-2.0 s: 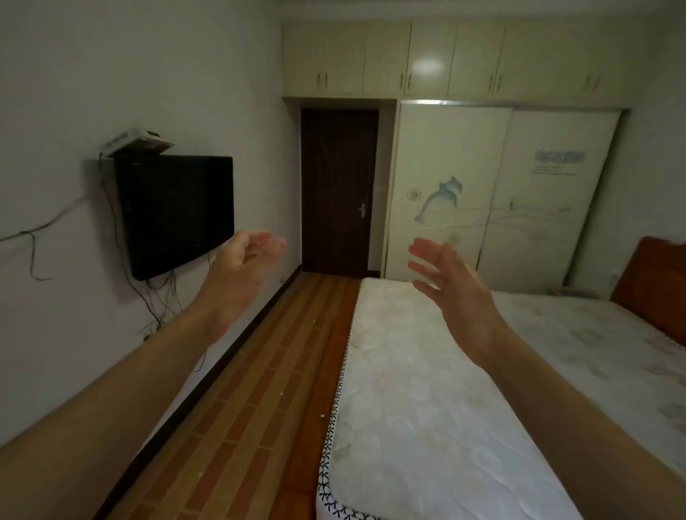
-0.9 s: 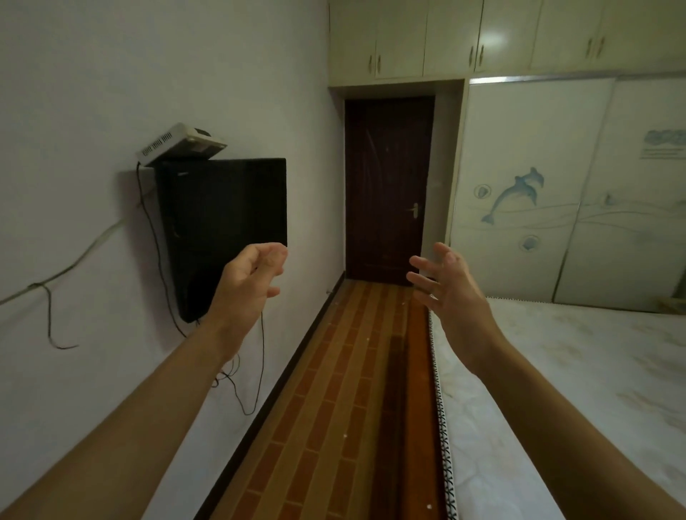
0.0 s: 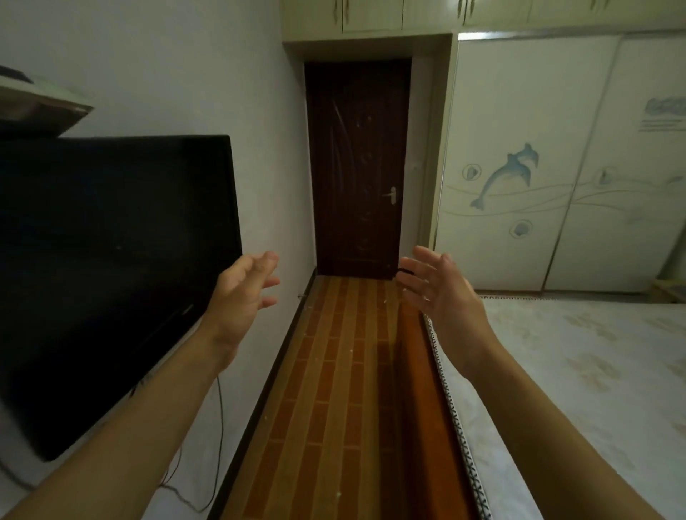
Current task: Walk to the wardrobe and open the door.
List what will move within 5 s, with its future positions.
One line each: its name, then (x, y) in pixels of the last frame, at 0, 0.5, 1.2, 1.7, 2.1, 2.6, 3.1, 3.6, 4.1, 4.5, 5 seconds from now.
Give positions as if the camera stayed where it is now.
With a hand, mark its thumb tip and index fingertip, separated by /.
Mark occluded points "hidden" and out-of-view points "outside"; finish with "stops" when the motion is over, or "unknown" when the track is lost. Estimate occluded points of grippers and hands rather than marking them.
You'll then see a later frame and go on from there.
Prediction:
left hand: (270, 252)/(277, 251) (295, 206)/(310, 209) (309, 188)/(319, 192) (336, 172)/(344, 177) (343, 175)/(350, 180) (357, 170)/(364, 174) (383, 159)/(390, 163) (413, 160)/(417, 164) (448, 163)/(452, 168) (485, 158)/(490, 162) (525, 159)/(530, 163)
right hand: (442, 255)/(415, 249) (406, 206)/(391, 208) (379, 187)/(371, 192) (392, 177)/(384, 181) (383, 176)/(378, 180) (392, 170)/(389, 174) (415, 161)/(414, 164) (434, 161)/(434, 163) (464, 166)/(463, 167) (500, 162)/(502, 163) (538, 161)/(544, 166)

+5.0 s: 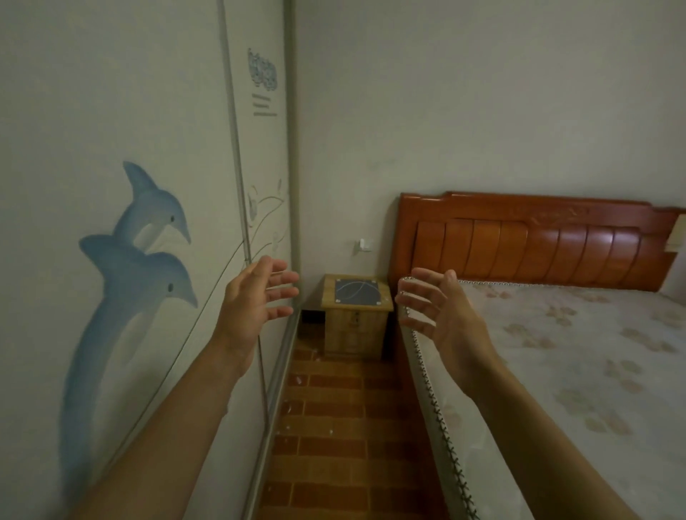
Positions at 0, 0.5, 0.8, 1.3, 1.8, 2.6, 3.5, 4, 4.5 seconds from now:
white sliding wardrobe door with lettering: (265, 198) (265, 198) (265, 198) (265, 198) (265, 198) (265, 198) (265, 198) (265, 198) (226, 141)
left hand: (265, 258)/(289, 264) (293, 214)/(305, 221) (319, 192)/(328, 200) (320, 177)/(326, 184) (310, 161)/(315, 166) (305, 151)/(309, 155) (286, 148)/(288, 150) (291, 142)/(289, 140) (292, 145)/(286, 140)
right hand: (447, 272)/(409, 272) (404, 219)/(385, 224) (408, 198)/(391, 201) (393, 181)/(380, 183) (367, 163)/(357, 167) (350, 154)/(340, 157) (309, 146)/(303, 146) (290, 150)/(289, 145) (286, 151)/(286, 150)

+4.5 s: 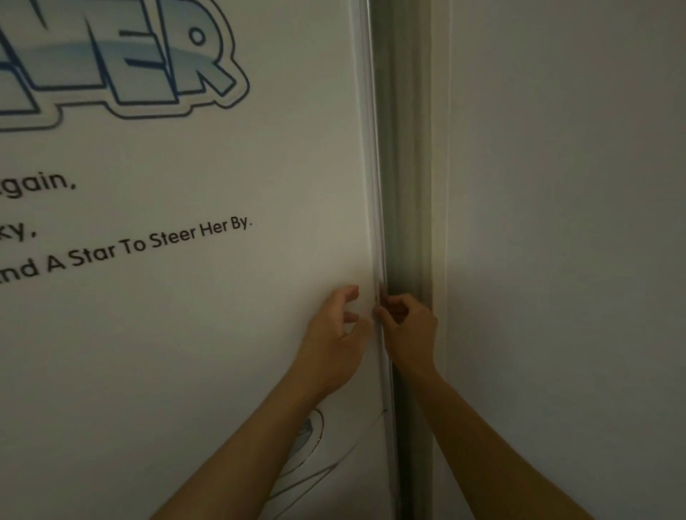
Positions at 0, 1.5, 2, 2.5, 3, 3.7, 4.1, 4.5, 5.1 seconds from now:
white sliding wardrobe door with lettering: (188, 284) (153, 328) (135, 345) (155, 354) (205, 337) (248, 300) (243, 285) (215, 288) (175, 292)
left hand: (366, 312)/(357, 283) (376, 310)/(368, 293) (381, 307)/(372, 292) (397, 297)/(388, 285) (426, 282)/(417, 271) (447, 272)/(437, 268) (427, 274)/(414, 260) (411, 281)/(405, 258) (402, 292)/(387, 278)
right hand: (377, 308)/(381, 303) (376, 307)/(385, 305) (380, 308)/(391, 304) (393, 298)/(396, 287) (411, 289)/(412, 274) (437, 281)/(439, 269) (421, 290)/(425, 278) (406, 295)/(401, 286) (386, 308)/(383, 299)

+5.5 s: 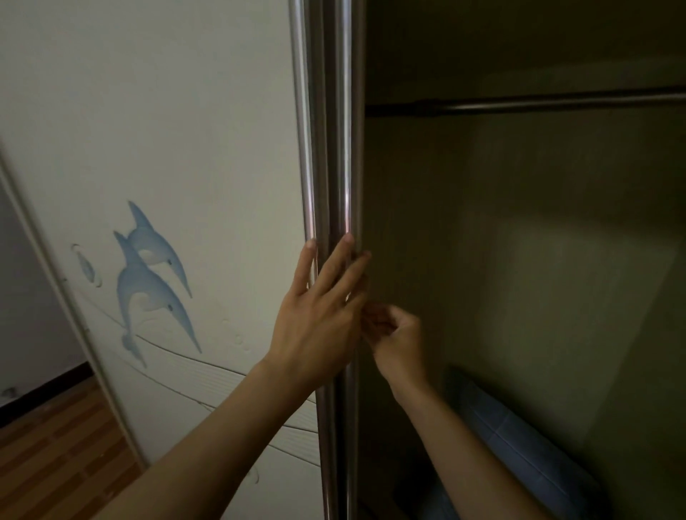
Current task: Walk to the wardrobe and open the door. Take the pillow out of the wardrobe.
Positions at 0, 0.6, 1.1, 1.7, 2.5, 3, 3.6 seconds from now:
left hand: (359, 315)/(362, 276) (350, 316)/(347, 277) (358, 317)/(352, 281) (463, 369)/(455, 333) (498, 402)/(485, 387) (485, 394)/(480, 385) (476, 435)/(470, 428)
right hand: (356, 317)/(355, 309) (349, 317)/(343, 310) (352, 319)/(347, 311) (490, 362)/(487, 352) (593, 434)/(591, 424) (583, 431)/(584, 421) (559, 476)/(562, 468)

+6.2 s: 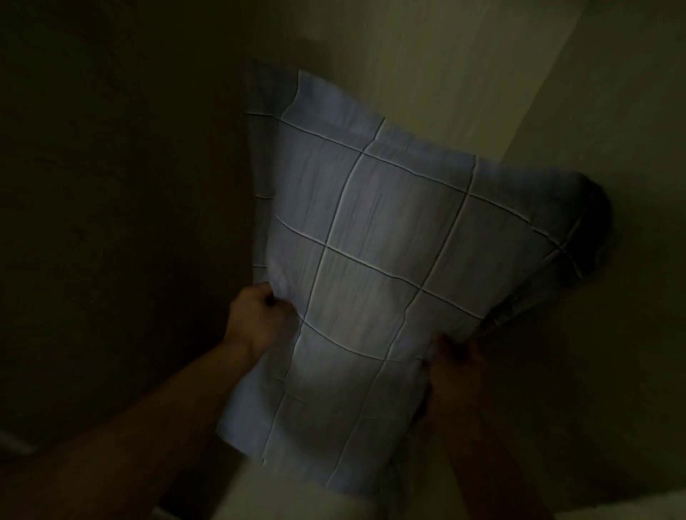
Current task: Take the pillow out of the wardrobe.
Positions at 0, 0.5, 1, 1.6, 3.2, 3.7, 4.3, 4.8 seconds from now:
blue checked pillow: (364, 300) (414, 280) (494, 307) hidden hidden hidden hidden hidden
left hand: (286, 305)/(291, 298) (256, 303)/(245, 291) unknown

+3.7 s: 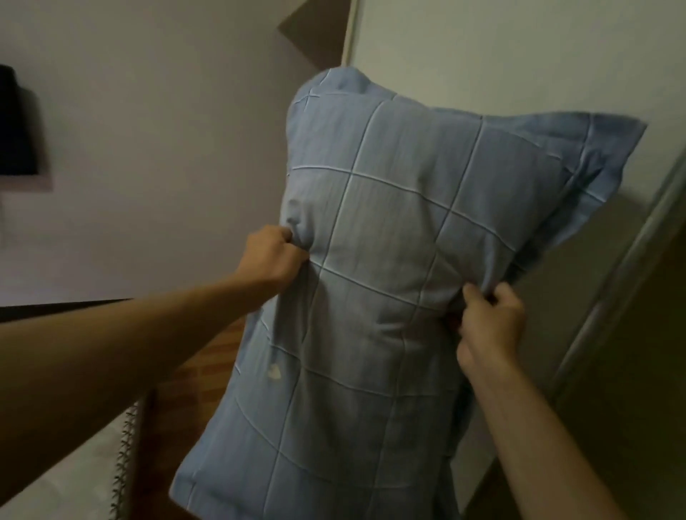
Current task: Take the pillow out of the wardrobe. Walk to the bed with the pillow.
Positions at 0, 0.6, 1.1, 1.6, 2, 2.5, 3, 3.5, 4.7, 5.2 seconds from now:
blue checked pillow: (375, 300) (273, 232) (244, 205) (209, 186) (191, 172) (190, 167) (173, 156) (132, 143) (4, 129) outside
left hand: (298, 255)/(293, 257) (220, 209)/(212, 212) (197, 185)/(191, 192) (166, 167)/(161, 173) (153, 157)/(150, 161) (157, 154)/(155, 158) (142, 144)/(140, 148) (100, 135)/(98, 139) outside outside
right hand: (465, 282)/(467, 295) (337, 220)/(334, 220) (288, 189)/(288, 191) (248, 169)/(245, 169) (229, 161)/(226, 161) (221, 156)/(222, 161) (200, 147)/(201, 148) (156, 134)/(157, 136) (20, 116)/(22, 113) outside

